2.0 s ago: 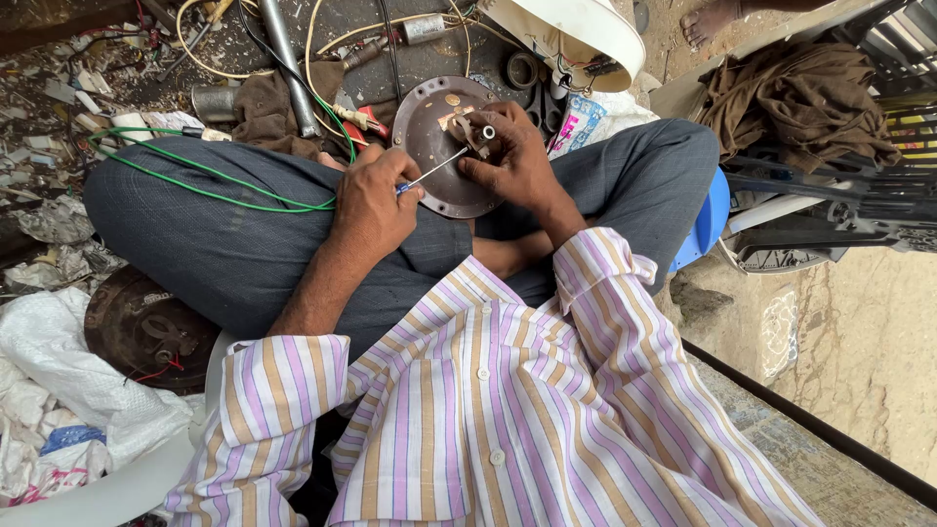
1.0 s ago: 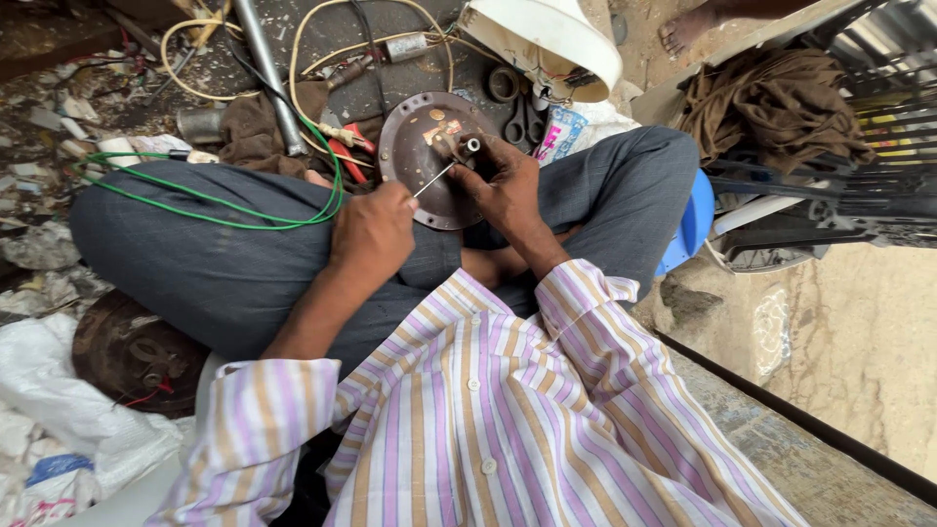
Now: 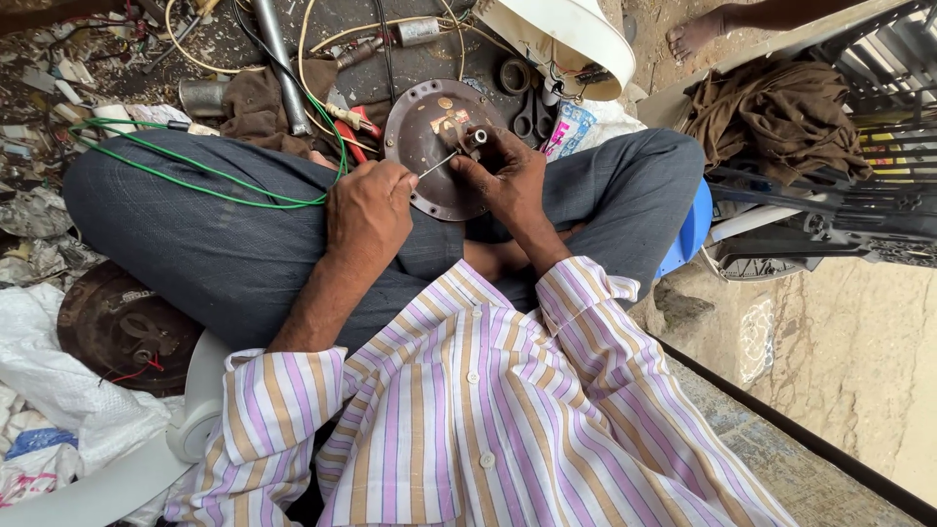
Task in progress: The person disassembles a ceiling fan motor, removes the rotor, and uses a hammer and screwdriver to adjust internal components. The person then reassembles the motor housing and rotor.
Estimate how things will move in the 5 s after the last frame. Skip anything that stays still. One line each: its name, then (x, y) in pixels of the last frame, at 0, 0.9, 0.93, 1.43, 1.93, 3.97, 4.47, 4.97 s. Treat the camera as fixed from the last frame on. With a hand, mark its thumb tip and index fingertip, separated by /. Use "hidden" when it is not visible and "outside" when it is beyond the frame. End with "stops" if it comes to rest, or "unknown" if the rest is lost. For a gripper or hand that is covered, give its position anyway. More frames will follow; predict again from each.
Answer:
small blue-handled screwdriver: (420, 177) (339, 45) (339, 39) (378, 40) (405, 32) hidden hidden hidden
long yellow-handled screwdriver: hidden hidden hidden hidden hidden hidden (675, 52) (637, 72)
small metal bracket: (461, 138) (500, 32) (500, 22) hidden hidden hidden hidden hidden
looped black wire: (384, 35) (384, 35) (384, 35) (384, 35) (384, 35) (384, 35) (475, 49) outside
left hand: (415, 179)/(406, 181) (345, 61)/(343, 69) (347, 51)/(344, 58) (379, 79)/(366, 69) (396, 72)/(387, 52) unknown
right hand: (456, 164)/(470, 135) (521, 74)/(525, 43) (519, 47)/(525, 14) unknown

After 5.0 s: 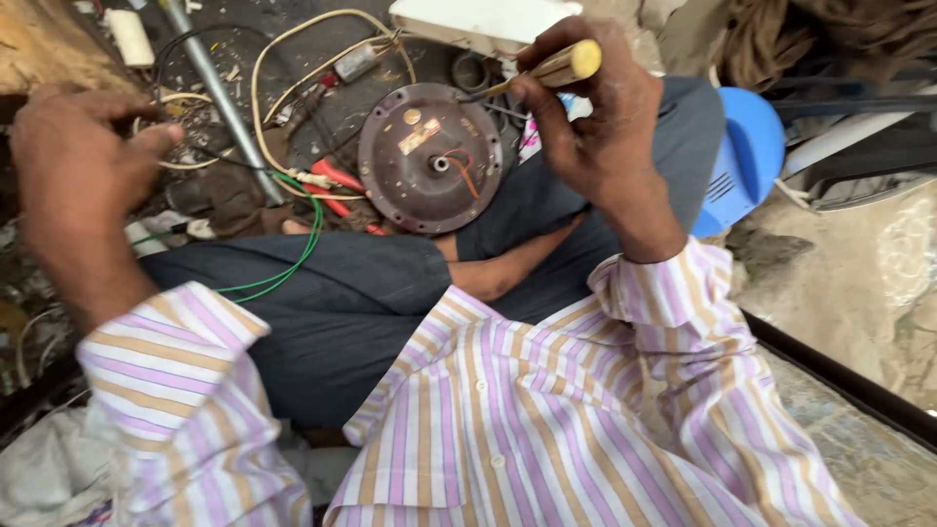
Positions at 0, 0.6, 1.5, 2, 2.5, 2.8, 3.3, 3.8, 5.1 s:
round brown fan motor housing: (430, 158) (430, 167) (425, 170) (430, 168) (435, 157) (434, 167) (434, 177) (428, 157) (434, 166)
long yellow-handled screwdriver: (530, 75) (485, 53) (490, 64) (484, 57) (513, 57) (478, 58) (391, 69) (460, 96) (447, 66)
looped black wire: (198, 37) (245, 25) stops
left hand: (89, 123)/(74, 101) (454, 93)/(446, 93) (454, 82)/(453, 85) (455, 80)/(454, 84) (414, 75)/(401, 68) (406, 94)/(396, 101) (398, 92)/(393, 90) (389, 89)/(388, 92) (447, 85)/(443, 91)
right hand: (508, 67)/(537, 36) (481, 66)/(485, 32) (510, 31)/(476, 36) (515, 20)/(493, 14) (571, 28)/(537, 47) (553, 12)/(521, 40) (438, 78)/(448, 124) (550, 78)/(526, 54) (526, 7)/(493, 25)

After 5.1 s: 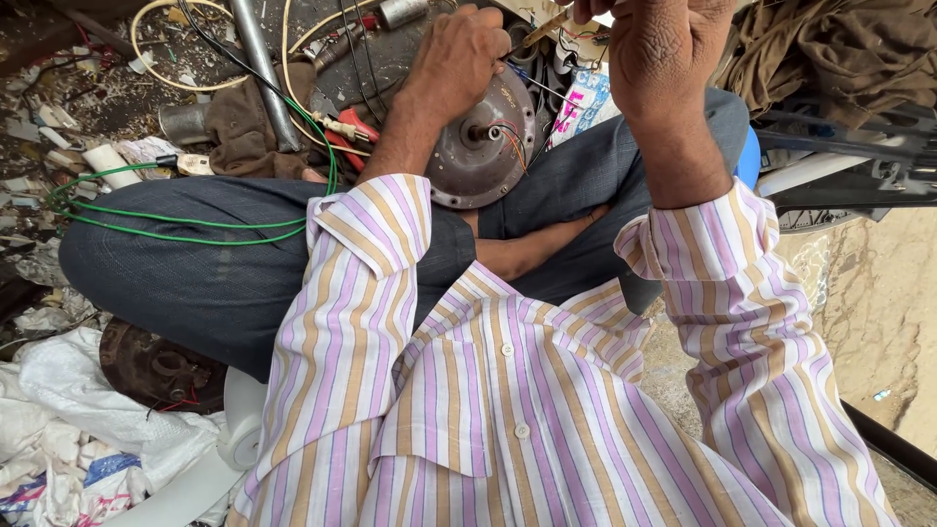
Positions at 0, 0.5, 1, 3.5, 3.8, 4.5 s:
round brown fan motor housing: (466, 135) (468, 127) (476, 125) (486, 117) stops
long yellow-handled screwdriver: (556, 22) (570, 16) outside hidden hidden (635, 41)
left hand: (498, 53)/(492, 59) (453, 45)/(437, 40) (453, 56)/(447, 58) (537, 50)/(528, 37) (525, 37)/(523, 30) (513, 61)/(503, 38)
right hand: outside outside outside outside/(574, 11) outside/(560, 12) (688, 10)/(649, 26)

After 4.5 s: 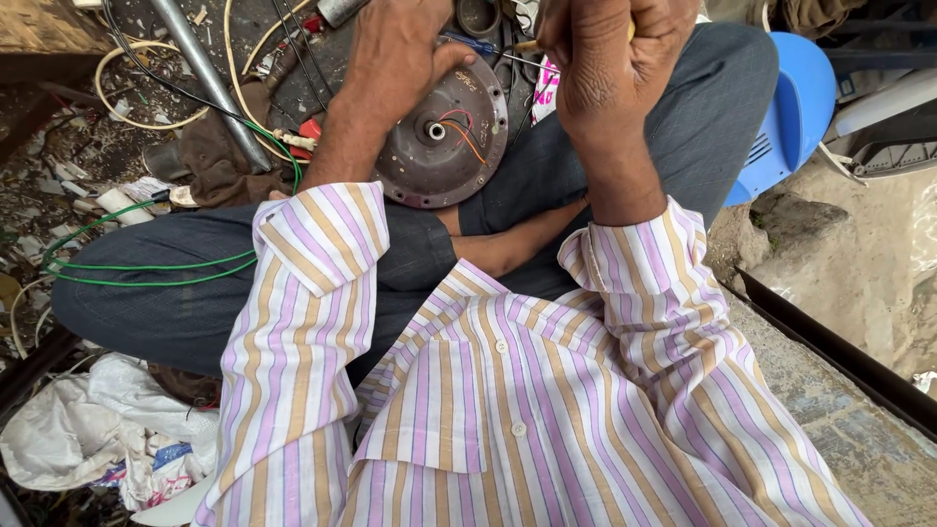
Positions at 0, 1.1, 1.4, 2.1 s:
round brown fan motor housing: (433, 127) (409, 135) (409, 135) (409, 123)
long yellow-handled screwdriver: (545, 44) (523, 49) (534, 61) (543, 68)
left hand: (460, 46)/(442, 23) (441, 40)/(445, 36) unknown
right hand: outside/(565, 17) outside/(574, 12) (669, 14)/(606, 24) outside/(625, 21)

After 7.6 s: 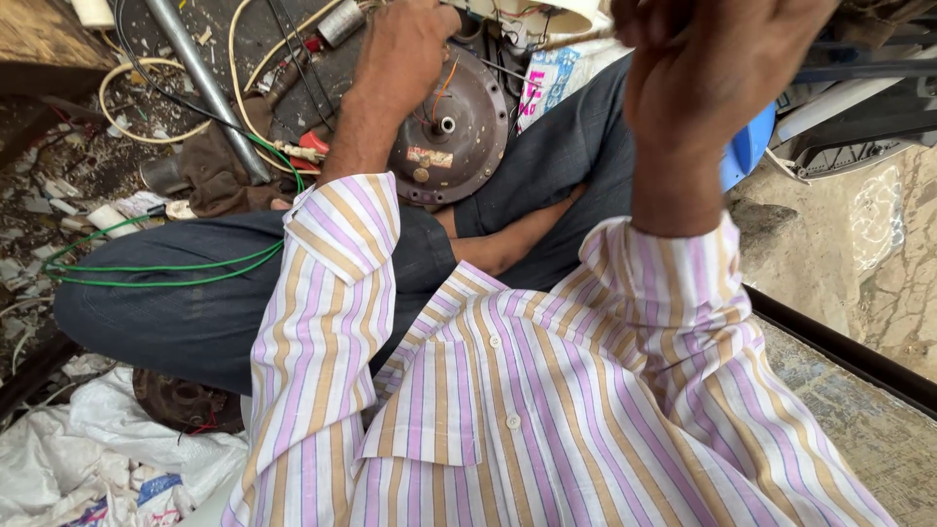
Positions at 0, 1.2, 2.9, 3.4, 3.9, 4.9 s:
round brown fan motor housing: (436, 126) (454, 131) (447, 131) (435, 134) (417, 126) (423, 137)
long yellow-handled screwdriver: (593, 35) (599, 80) (582, 81) (571, 84) (573, 77) (576, 105)
left hand: (444, 25)/(447, 23) (446, 45)/(437, 52) (451, 45)/(447, 43) (437, 43)/(432, 50) outside (375, 98)/(350, 80)
right hand: outside/(675, 10) (671, 57)/(616, 65) (674, 59)/(619, 69) (673, 56)/(622, 74) (682, 52)/(623, 74) (700, 70)/(622, 97)

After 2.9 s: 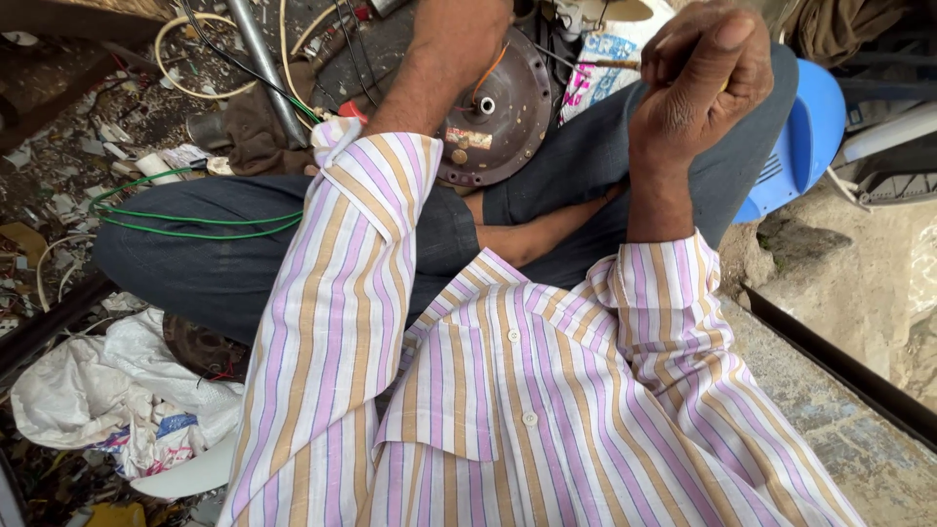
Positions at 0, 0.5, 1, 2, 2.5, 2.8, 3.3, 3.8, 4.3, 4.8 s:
round brown fan motor housing: (480, 107) (467, 109) (449, 98) (453, 110) (482, 119) (500, 120) (491, 125) (478, 133) (466, 102) (514, 148)
long yellow-handled screwdriver: (630, 64) (617, 67) (620, 59) (618, 90) (632, 78) (658, 59) (662, 75) (630, 102) (528, 137) hidden
left hand: (497, 15)/(494, 13) (482, 12)/(477, 19) outside (412, 66)/(389, 45) (548, 87)/(544, 82) (545, 89)/(548, 78) (540, 94)/(544, 89) (425, 14)/(406, 14) (417, 21)/(412, 31) (498, 56)/(510, 12)
right hand: (736, 47)/(673, 55) (735, 44)/(675, 60) (746, 40)/(676, 60) (763, 61)/(670, 85) (641, 42)/(585, 71) (667, 23)/(593, 58) (688, 51)/(608, 80) (720, 54)/(638, 92) (531, 168)/(537, 172) (622, 133)/(609, 126)

